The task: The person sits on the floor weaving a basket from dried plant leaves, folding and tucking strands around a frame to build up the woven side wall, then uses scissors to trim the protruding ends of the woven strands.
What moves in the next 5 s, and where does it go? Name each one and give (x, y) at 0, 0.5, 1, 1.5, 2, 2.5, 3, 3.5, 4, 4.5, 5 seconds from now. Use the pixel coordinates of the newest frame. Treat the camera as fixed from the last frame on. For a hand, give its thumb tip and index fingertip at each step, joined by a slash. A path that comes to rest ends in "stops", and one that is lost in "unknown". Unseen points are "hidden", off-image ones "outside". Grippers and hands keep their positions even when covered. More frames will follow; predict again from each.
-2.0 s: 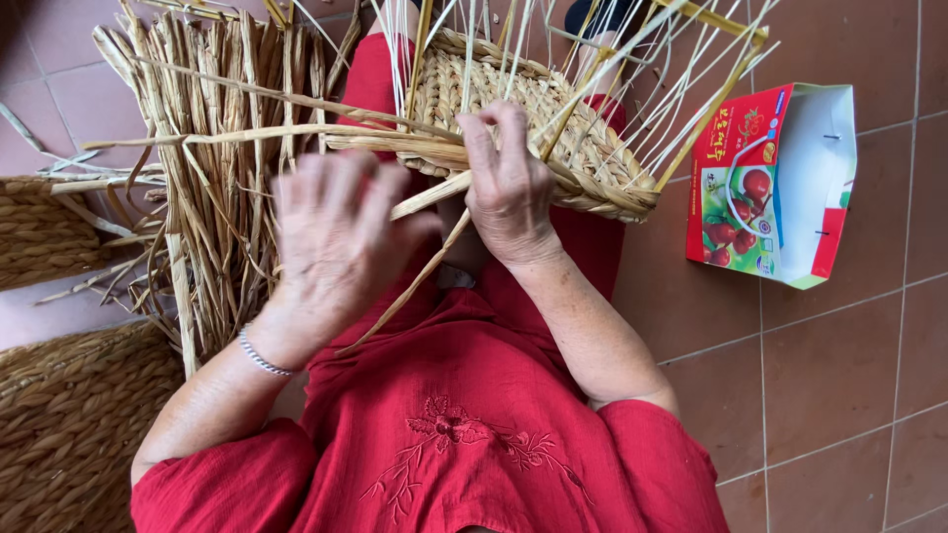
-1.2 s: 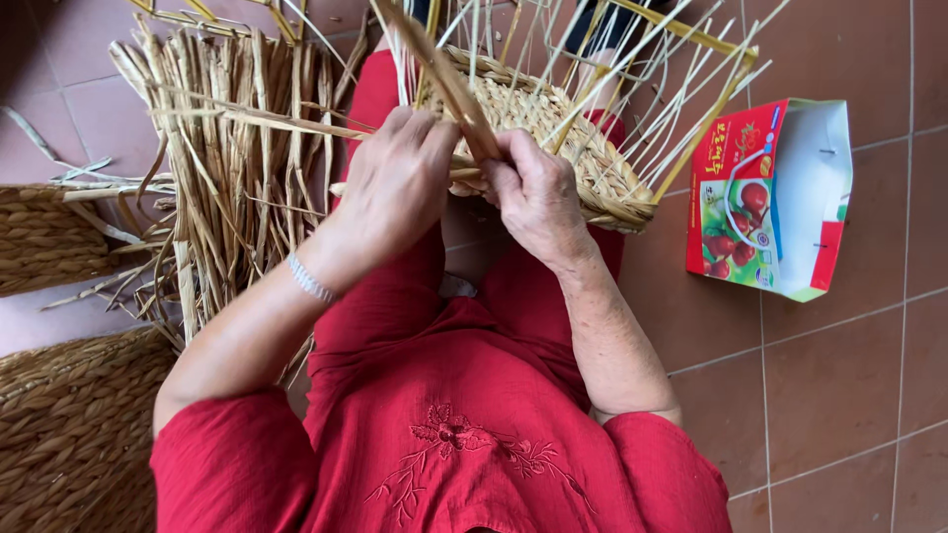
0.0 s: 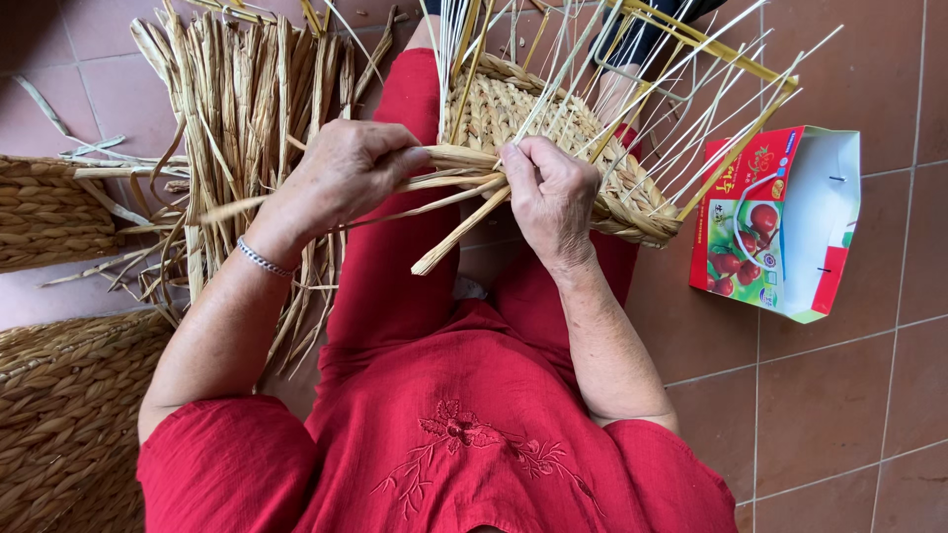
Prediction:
partly woven basket with frame: (560, 133) (561, 137) (560, 132) (564, 130) (569, 130) (557, 127) (559, 130) (575, 134) (564, 135) (563, 138) (528, 123)
left hand: (424, 159)/(416, 159) (448, 232)/(425, 145) (449, 231)/(435, 166) (451, 154)/(465, 110) (453, 132)/(473, 104) (439, 107)/(445, 89) (361, 89)/(392, 111) (383, 99)/(400, 105) (435, 202)/(440, 188) (435, 266)/(441, 240) (306, 147)/(290, 131)
right hand: (508, 147)/(509, 158) (504, 138)/(483, 122) (491, 167)/(483, 142) (482, 154)/(483, 136) (492, 123)/(498, 112) (478, 146)/(470, 126) (693, 225)/(703, 212) (566, 205)/(569, 193) (472, 136)/(484, 132) (472, 140)/(491, 127) (472, 146)/(482, 132)

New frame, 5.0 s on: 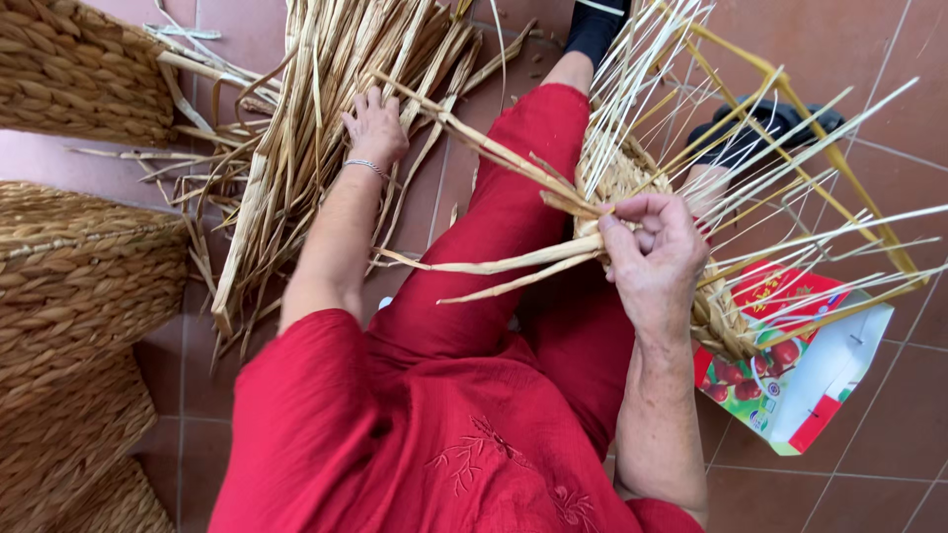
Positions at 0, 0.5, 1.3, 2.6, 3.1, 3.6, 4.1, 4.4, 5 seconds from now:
partly woven basket with frame: (674, 222) (685, 221) (707, 230) (704, 233) (712, 243) (710, 156) (642, 185) (632, 197) (634, 200)
long dried leaf strand: hidden hidden (426, 156) (393, 126) (411, 128) (647, 231) (588, 270) (552, 271) (525, 235)
left hand: (404, 123)/(393, 100) outside/(308, 5) (559, 222)/(580, 193) (591, 194)/(596, 175) (525, 120)/(523, 82) (509, 32)/outside (501, 137)/(485, 75) (511, 156)/(512, 91) (648, 270)/(656, 264)
right hand: (608, 217)/(624, 209) (619, 219)/(631, 207) (609, 220)/(631, 205) (622, 212)/(643, 204) (611, 200)/(640, 214) outside (786, 296)/(803, 271) (722, 306)/(738, 283) (713, 294)/(721, 291)

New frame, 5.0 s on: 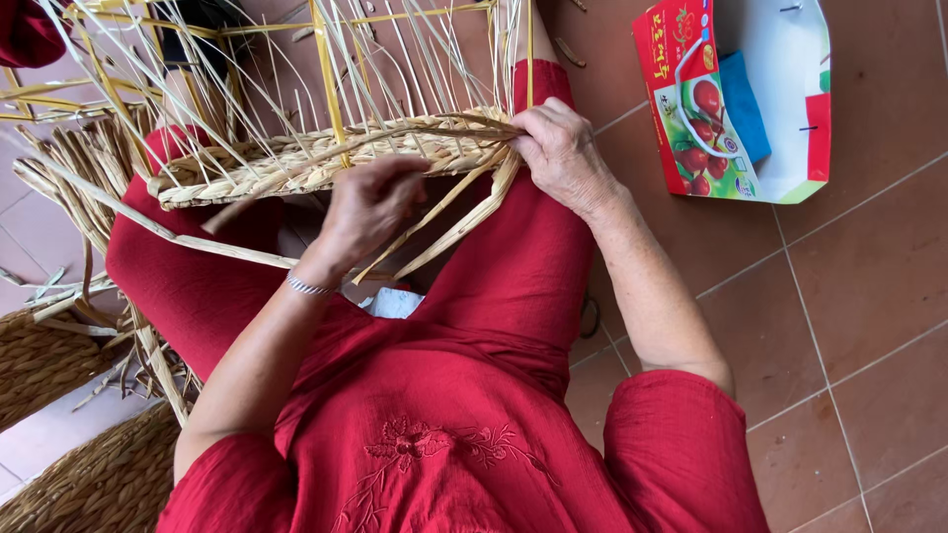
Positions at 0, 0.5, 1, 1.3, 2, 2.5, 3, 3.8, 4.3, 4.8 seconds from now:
long dried leaf strand: (259, 258) (261, 250) (255, 255) (257, 257) (269, 246) (340, 60) (357, 67) (274, 121) (285, 158) (292, 159)
left hand: (419, 178)/(428, 163) (485, 138)/(483, 129) (463, 190)/(460, 140) (441, 164)/(450, 148) (429, 241)/(423, 243) (436, 210)/(453, 190) (463, 105)/(452, 110) (434, 180)/(434, 128) (438, 173)/(435, 166) (445, 163)/(433, 160)
right hand: (516, 136)/(514, 129) (525, 127)/(518, 118) (505, 136)/(506, 130) (506, 154)/(508, 132) (499, 135)/(486, 123) (503, 142)/(501, 130) (501, 157)/(498, 131) (497, 153)/(480, 148) (481, 133)/(496, 102) (519, 111)/(519, 103)

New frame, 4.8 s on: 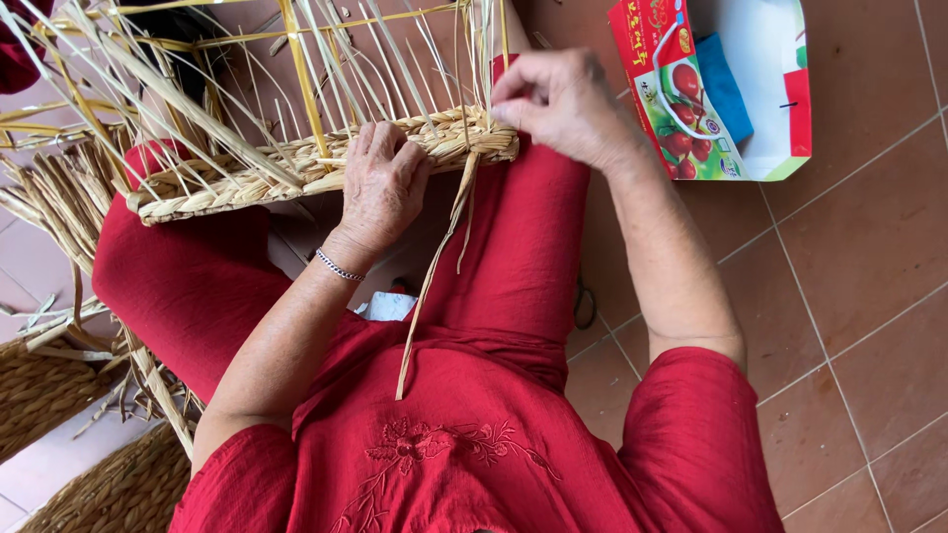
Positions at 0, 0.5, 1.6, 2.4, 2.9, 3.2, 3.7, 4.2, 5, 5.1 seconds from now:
long dried leaf strand: (274, 169) (273, 173) (224, 173) (277, 131) (262, 169) (281, 155) (274, 155) (261, 178) (252, 173) (249, 174)
left hand: (428, 163)/(417, 161) (453, 159)/(451, 144) (393, 148)/(397, 130) (478, 110)/(478, 96) (430, 155)/(443, 118) (461, 153)/(462, 140) (456, 149)/(450, 139) (452, 154)/(443, 120) (465, 148)/(454, 144) (463, 157)/(458, 143)
right hand: (498, 106)/(497, 98) (504, 134)/(514, 118) (495, 139)/(485, 117) (505, 127)/(511, 100) (477, 163)/(479, 156) (490, 160)/(489, 153) (496, 140)/(499, 134) (487, 166)/(493, 157) (482, 130)/(498, 129) (476, 124)/(495, 119)

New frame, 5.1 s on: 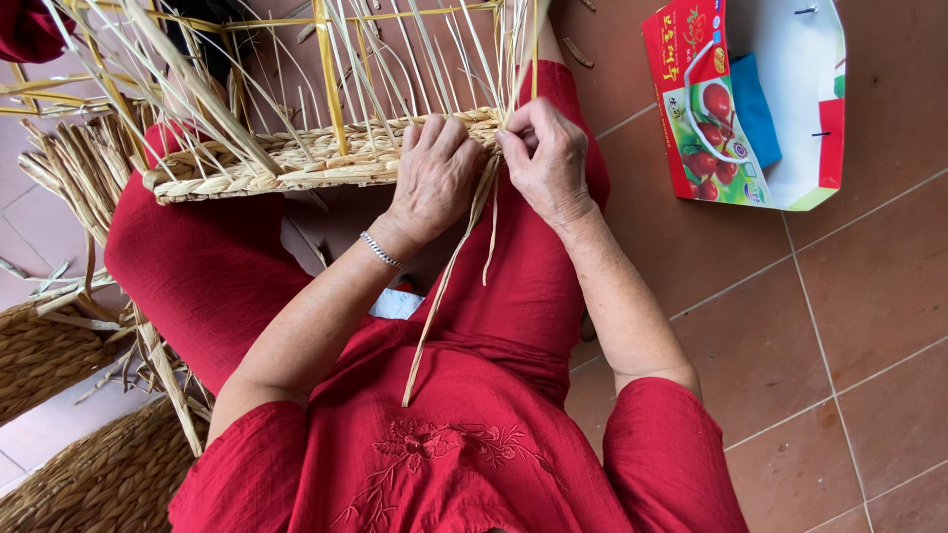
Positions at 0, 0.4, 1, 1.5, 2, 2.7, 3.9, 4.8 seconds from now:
long dried leaf strand: (267, 163) (265, 162) (253, 150) (283, 210) (293, 203) (299, 212) (236, 351) (217, 351)
left hand: (483, 162)/(479, 147) (486, 212)/(497, 175) (458, 142)/(452, 117) (447, 125)/(447, 132) (428, 173)/(430, 136) (378, 218)/(367, 225) (462, 193)/(454, 153) (455, 157)/(458, 138)
right hand: (499, 129)/(519, 126) (486, 123)/(479, 119) (487, 154)/(478, 130) (488, 141)/(482, 127) (473, 145)/(470, 142) (468, 138)/(476, 136) (561, 95)/(559, 86) (534, 122)/(534, 118)

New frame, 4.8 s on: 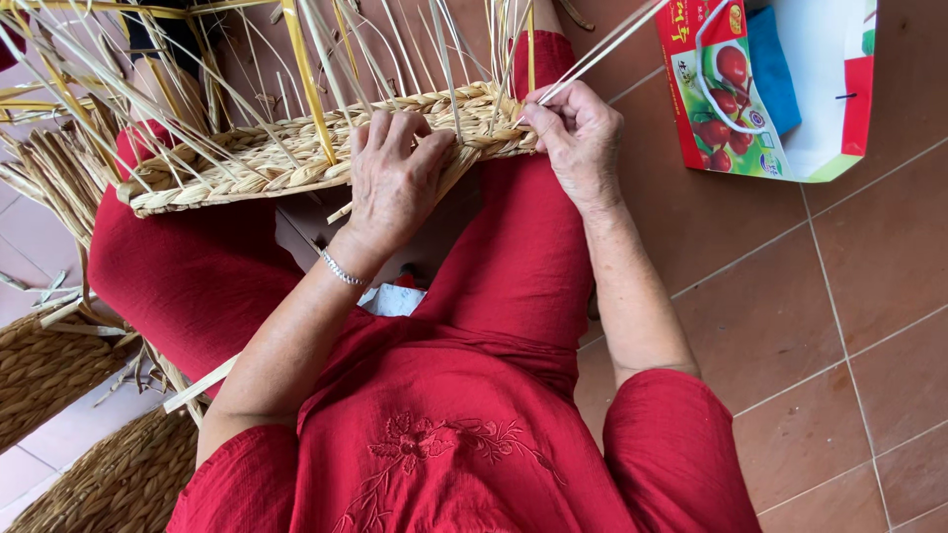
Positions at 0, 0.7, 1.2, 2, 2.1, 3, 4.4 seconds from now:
long dried leaf strand: (215, 378) (273, 345) (369, 275) (346, 300) (350, 300) (343, 295) (366, 288)
left hand: (448, 151)/(450, 131) (502, 124)/(486, 51) (413, 128)/(417, 103) outside (326, 6)/(338, 31) (260, 8)/outside outside
right hand: (531, 105)/(532, 100) (520, 71)/(523, 76) (526, 69)/(540, 54) (543, 77)/(543, 79) (543, 78)/(544, 80) (454, 51)/(451, 39) outside

